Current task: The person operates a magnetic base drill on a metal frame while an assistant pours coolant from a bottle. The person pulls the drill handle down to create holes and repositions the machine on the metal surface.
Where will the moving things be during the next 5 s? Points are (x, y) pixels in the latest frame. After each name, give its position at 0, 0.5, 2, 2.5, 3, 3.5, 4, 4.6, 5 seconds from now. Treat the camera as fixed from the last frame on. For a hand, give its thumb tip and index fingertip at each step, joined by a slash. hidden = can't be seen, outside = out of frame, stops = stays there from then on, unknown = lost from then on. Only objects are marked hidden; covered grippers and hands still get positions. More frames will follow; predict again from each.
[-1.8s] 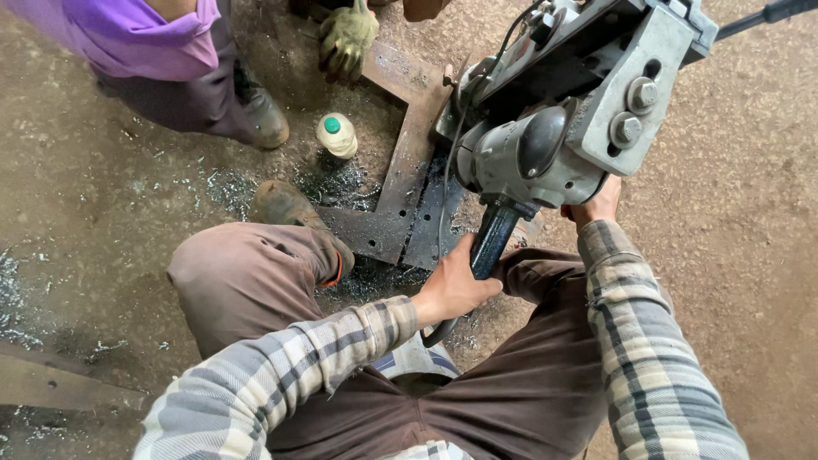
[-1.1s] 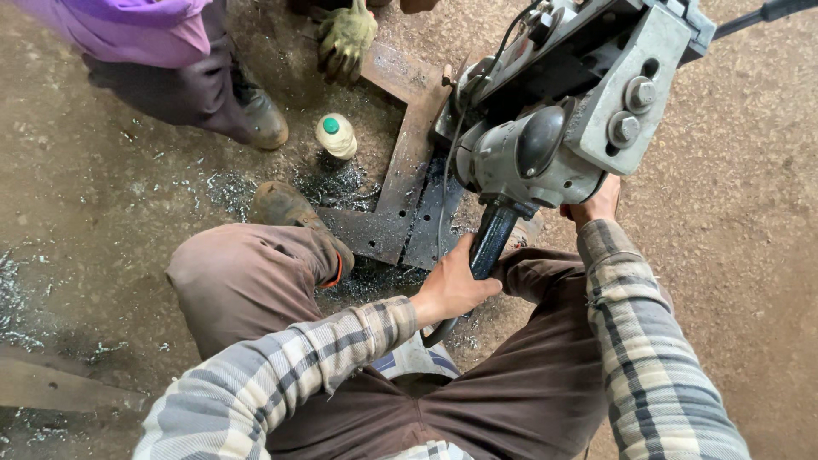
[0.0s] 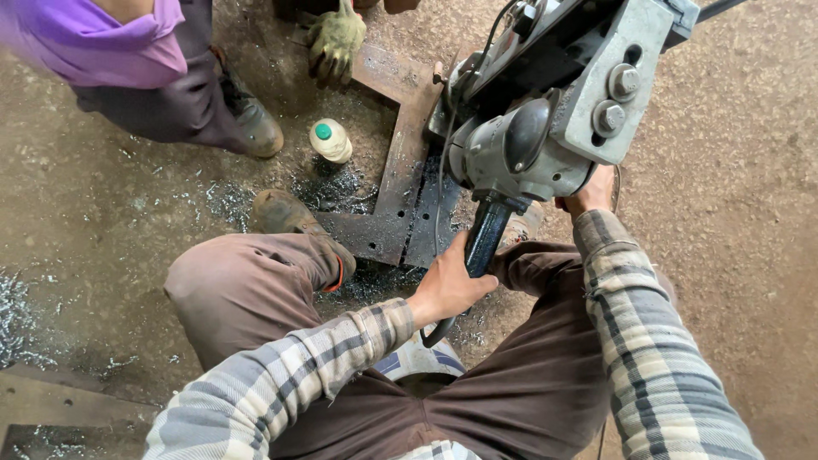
dark power cable: (437, 224) (437, 224) (437, 224) (437, 224) (460, 222) (456, 230) (449, 218) (490, 210) (496, 226)
left hand: (495, 280)/(473, 241) (491, 285)/(463, 242) (491, 283)/(473, 249) (493, 284)/(465, 240) (492, 262)/(448, 245) (495, 271)/(449, 248) (488, 266)/(450, 253) (489, 288)/(479, 278) (504, 342)/(503, 333)
right hand: (577, 143)/(565, 146) (553, 156)/(560, 158) (557, 160)/(563, 158) (559, 157)/(567, 156) (575, 147)/(566, 153) (581, 146)/(569, 148) (578, 149)/(565, 155) stops

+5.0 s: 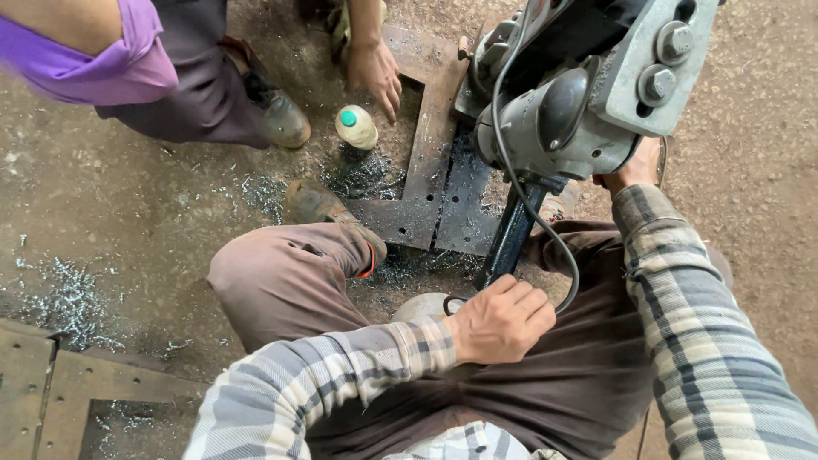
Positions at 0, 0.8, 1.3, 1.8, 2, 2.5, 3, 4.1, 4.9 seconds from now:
dark power cable: (528, 207) (527, 210) (529, 219) (518, 205) (514, 200) (523, 227) stops
left hand: (541, 326)/(539, 317) (526, 310)/(522, 283) (545, 336)/(544, 319) (538, 254)/(520, 186) (513, 213)/(478, 157) (537, 231)/(508, 222) (553, 243)/(534, 241) (549, 237)/(530, 234) (549, 236)/(529, 235)

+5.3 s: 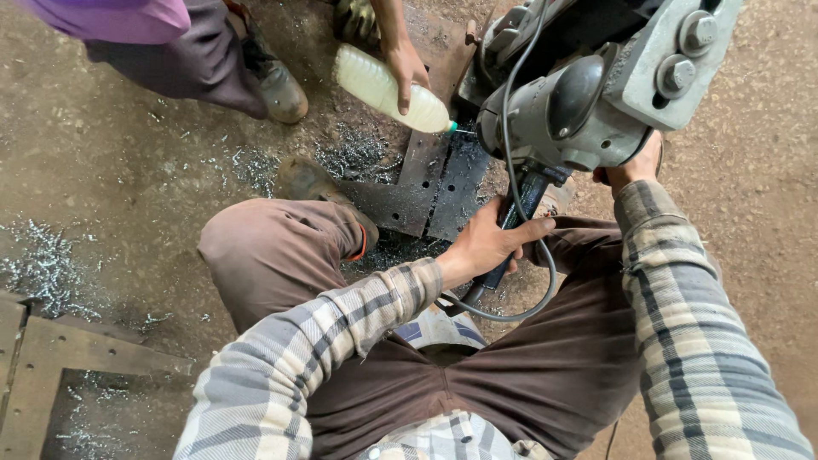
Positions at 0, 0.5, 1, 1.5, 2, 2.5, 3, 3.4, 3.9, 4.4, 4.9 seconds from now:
grey magnetic base drill: (594, 79) (589, 80) (591, 81) (588, 79) (591, 78) (588, 80) (587, 79) (588, 82) (524, 152) (498, 163) (465, 147)
left hand: (549, 226)/(528, 226) (548, 225)/(528, 226) (546, 225)/(525, 226) (547, 224)/(525, 226) (547, 224)/(527, 226) (545, 221)/(521, 225) (547, 225)/(524, 227) (547, 228)/(521, 230) (511, 284)/(494, 289) (497, 294)/(477, 299) (472, 284)/(452, 283)
right hand: (618, 111)/(607, 110) (618, 111)/(605, 112) (616, 114)/(603, 113) (615, 113)/(602, 114) (622, 110)/(607, 111) (624, 110)/(609, 112) (624, 107)/(606, 109) (625, 113)/(610, 116) (542, 198)/(549, 200) (523, 227)/(527, 223) (492, 185)/(492, 191)

